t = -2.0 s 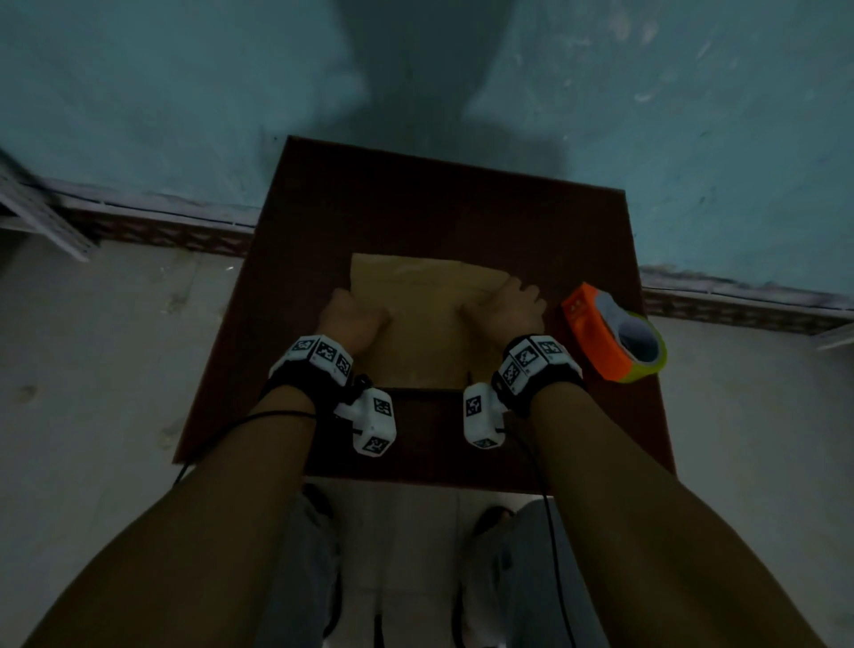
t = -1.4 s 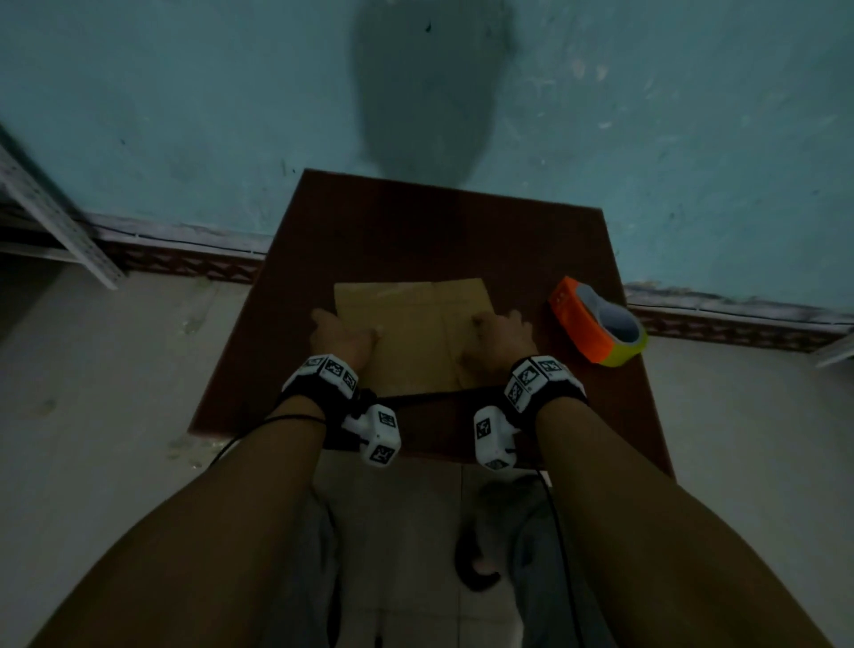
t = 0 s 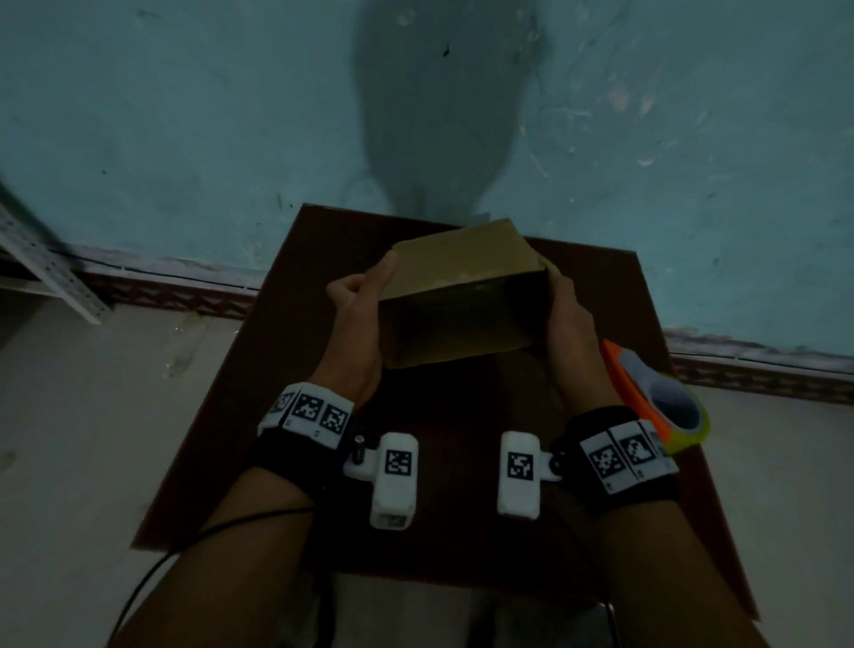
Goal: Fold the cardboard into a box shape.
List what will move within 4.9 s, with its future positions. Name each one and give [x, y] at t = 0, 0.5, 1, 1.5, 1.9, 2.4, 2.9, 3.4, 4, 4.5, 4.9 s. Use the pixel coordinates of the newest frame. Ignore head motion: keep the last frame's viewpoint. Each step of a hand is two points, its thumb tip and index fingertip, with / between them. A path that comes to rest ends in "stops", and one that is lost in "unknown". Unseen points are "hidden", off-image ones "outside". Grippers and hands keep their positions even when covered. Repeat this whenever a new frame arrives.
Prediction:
brown cardboard box: [463, 294] [471, 281] [477, 278] [470, 279] [475, 292] [474, 279] [476, 293] [464, 291] [465, 293] [452, 288] [432, 281]
left hand: [399, 249]/[384, 266] [408, 299]/[393, 257] [413, 294]/[410, 239] [414, 286]/[401, 264] [440, 294]/[436, 284] [424, 278]/[402, 230] [415, 291]/[409, 241] [414, 280]/[403, 250] [425, 303]/[396, 243] [408, 271]/[394, 225] [418, 283]/[407, 227]
right hand: [543, 278]/[524, 280] [561, 274]/[526, 287] [536, 272]/[519, 274] [516, 296]/[530, 271] [522, 310]/[535, 275] [550, 264]/[525, 280] [523, 287]/[571, 234] [522, 288]/[540, 243] [510, 296]/[545, 259] [493, 308]/[528, 275] [466, 328]/[498, 295]

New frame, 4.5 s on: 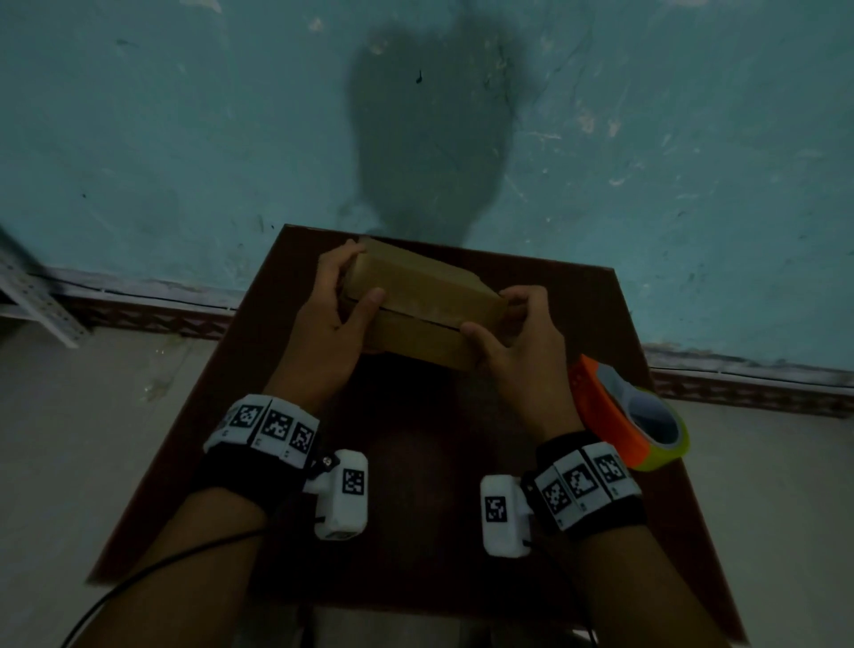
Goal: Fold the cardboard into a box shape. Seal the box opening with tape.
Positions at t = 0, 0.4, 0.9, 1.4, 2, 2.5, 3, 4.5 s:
brown cardboard box: [422, 306] [403, 300] [380, 290] [370, 302] [360, 309] [359, 312] [359, 311] [353, 307]
orange tape dispenser with tape roll: [630, 413] [630, 413] [630, 413] [630, 413] [630, 413] [618, 408] [587, 365] [464, 297]
left hand: [380, 290]/[366, 245] [390, 301]/[378, 247] [427, 340]/[406, 292] [443, 333]/[417, 295] [432, 324]/[437, 299] [435, 320]/[442, 301] [435, 313]/[439, 295] [440, 319]/[446, 298]
right hand: [468, 325]/[501, 293] [441, 346]/[473, 313] [415, 361]/[428, 324] [404, 361]/[460, 288] [440, 355]/[445, 303] [565, 393]/[632, 379] [575, 350]/[590, 361] [507, 262]/[492, 296]

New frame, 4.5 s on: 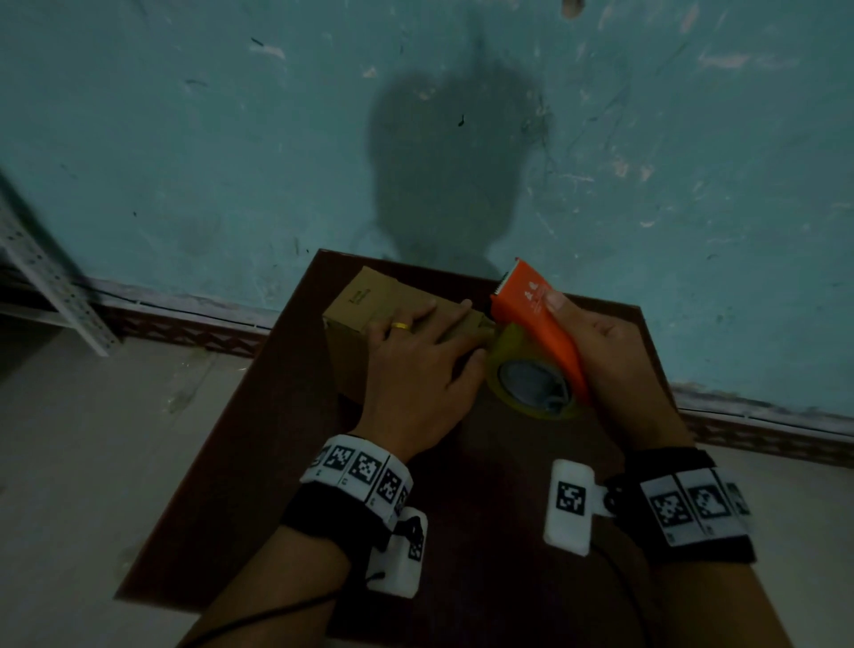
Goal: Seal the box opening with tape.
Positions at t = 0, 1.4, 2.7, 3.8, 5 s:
brown cardboard box: [400, 337] [435, 346] [435, 346] [423, 347] [411, 360]
orange tape dispenser with tape roll: [538, 341] [595, 350] [600, 356] [580, 366] [592, 373]
left hand: [479, 351]/[483, 330] [482, 295]/[474, 289] [438, 276]/[420, 262] [431, 309]/[429, 294] [492, 382]/[454, 315]
right hand: [552, 300]/[530, 331] [592, 296]/[567, 336] [587, 304]/[575, 342] [571, 312]/[579, 324] [580, 313]/[583, 325]

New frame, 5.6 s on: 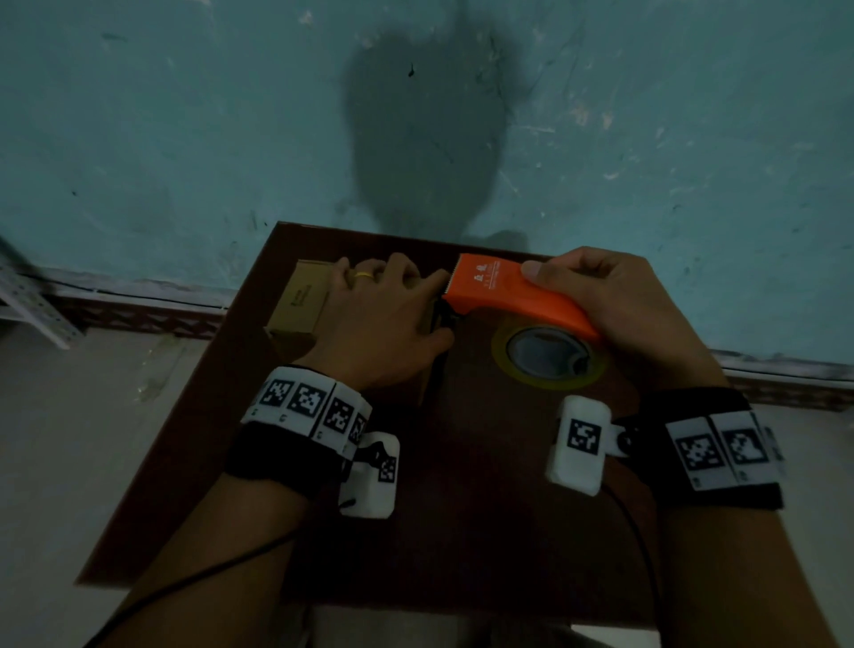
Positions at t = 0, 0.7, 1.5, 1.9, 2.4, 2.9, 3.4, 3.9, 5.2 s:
brown cardboard box: [354, 325] [354, 324] [356, 324] [358, 325] [358, 323] [356, 323] [355, 322] [333, 307] [357, 293]
orange tape dispenser with tape roll: [528, 318] [529, 331] [528, 341] [556, 349] [569, 383] [512, 379] [496, 378] [460, 387] [463, 378]
left hand: [451, 330]/[444, 278] [457, 335]/[444, 293] [453, 335]/[445, 300] [449, 334]/[446, 307] [454, 340]/[445, 308] [460, 353]/[450, 301] [450, 344]/[446, 311] [425, 316]/[439, 254] [389, 366]/[370, 297]
right hand: [525, 263]/[531, 275] [524, 291]/[535, 294] [531, 311]/[534, 310] [556, 320]/[558, 318] [553, 352]/[567, 348] [492, 351]/[510, 348] [475, 349]/[494, 347] [451, 355]/[467, 364] [446, 382]/[473, 348]

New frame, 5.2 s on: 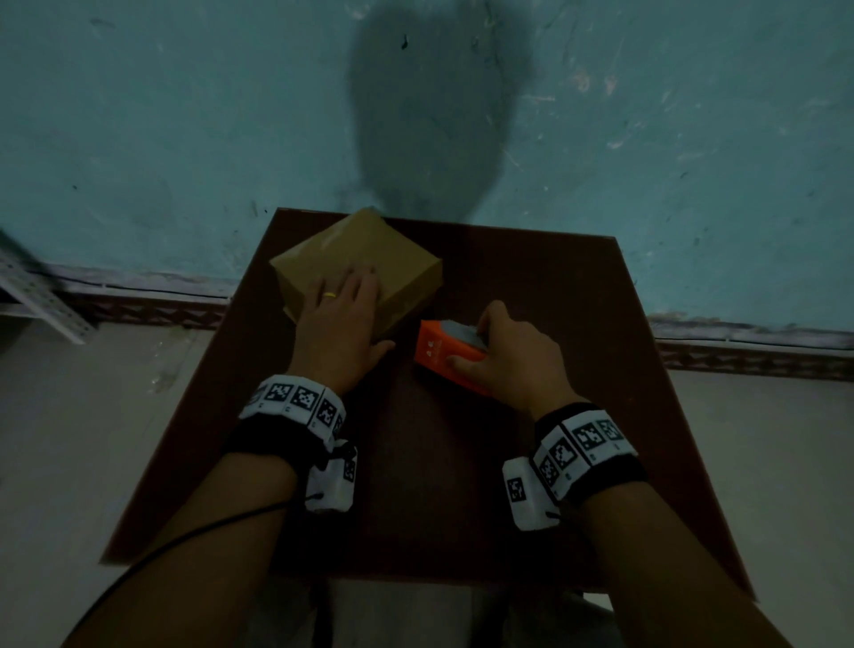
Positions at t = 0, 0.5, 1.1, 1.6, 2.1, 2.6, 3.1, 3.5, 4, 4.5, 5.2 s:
brown cardboard box: [358, 274] [355, 278] [356, 281] [354, 280] [367, 284] [375, 296] [378, 306] [375, 309] [371, 308] [373, 314] [376, 307]
orange tape dispenser with tape roll: [467, 355] [476, 353] [499, 359] [590, 361] [578, 340] [557, 330] [533, 327] [517, 330] [513, 327] [514, 332] [503, 338]
left hand: [393, 347]/[371, 278] [404, 343]/[392, 269] [404, 343]/[391, 269] [404, 343]/[390, 269] [401, 352]/[399, 280] [394, 366]/[401, 295] [378, 381]/[400, 311] [358, 373]/[393, 314] [448, 356]/[413, 306] [466, 335]/[430, 304] [478, 342]/[442, 284]
right hand: [451, 360]/[477, 326] [446, 364]/[481, 337] [475, 376]/[504, 347] [563, 374]/[600, 345] [544, 349]/[584, 336] [523, 335]/[565, 320] [500, 332]/[542, 321] [480, 338]/[523, 323] [477, 335]/[516, 325] [482, 342]/[512, 332] [471, 345]/[500, 332]

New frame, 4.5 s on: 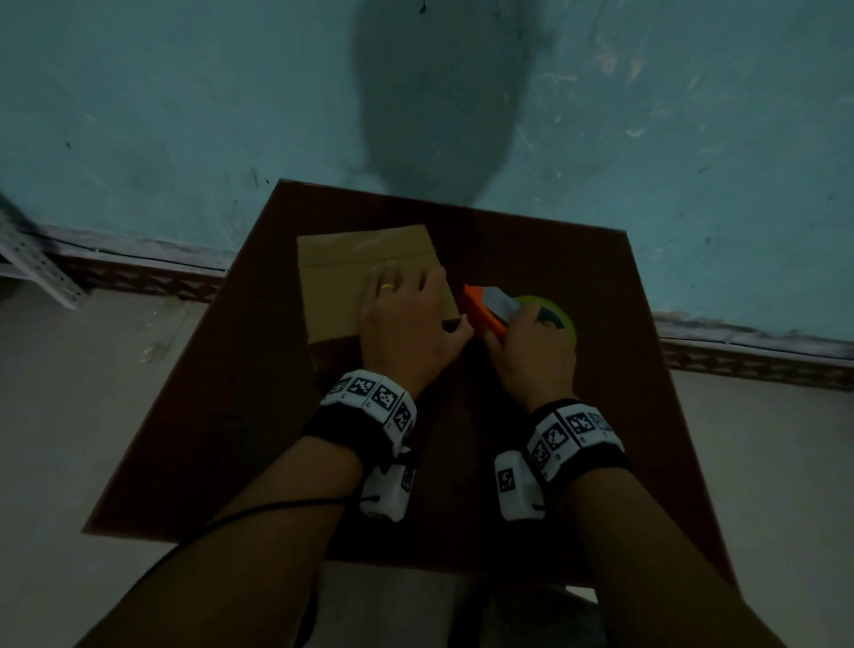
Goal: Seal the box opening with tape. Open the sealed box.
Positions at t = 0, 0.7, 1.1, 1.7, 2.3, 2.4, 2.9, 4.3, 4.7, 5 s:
brown cardboard box: [374, 294] [377, 287] [384, 287] [387, 290] [387, 290] [385, 286] [394, 274] [433, 277] [444, 275] [442, 257]
orange tape dispenser with tape roll: [519, 321] [507, 326] [509, 315] [594, 339] stops
left hand: [469, 321]/[433, 287] [481, 329]/[448, 267] [470, 343]/[452, 273] [320, 246]/[264, 253] [303, 280]/[295, 304] [311, 281]/[306, 307] [348, 269]/[320, 287] [381, 224]/[381, 260] [379, 220]/[367, 248] [395, 244]/[364, 256]
right hand: [484, 330]/[515, 321] [473, 332]/[503, 321] [475, 318]/[512, 313] [537, 329]/[589, 306] [447, 362]/[444, 360] [444, 360]/[444, 347] [434, 346]/[458, 337] [515, 243]/[490, 273] [532, 253]/[502, 273] [521, 245]/[508, 275]

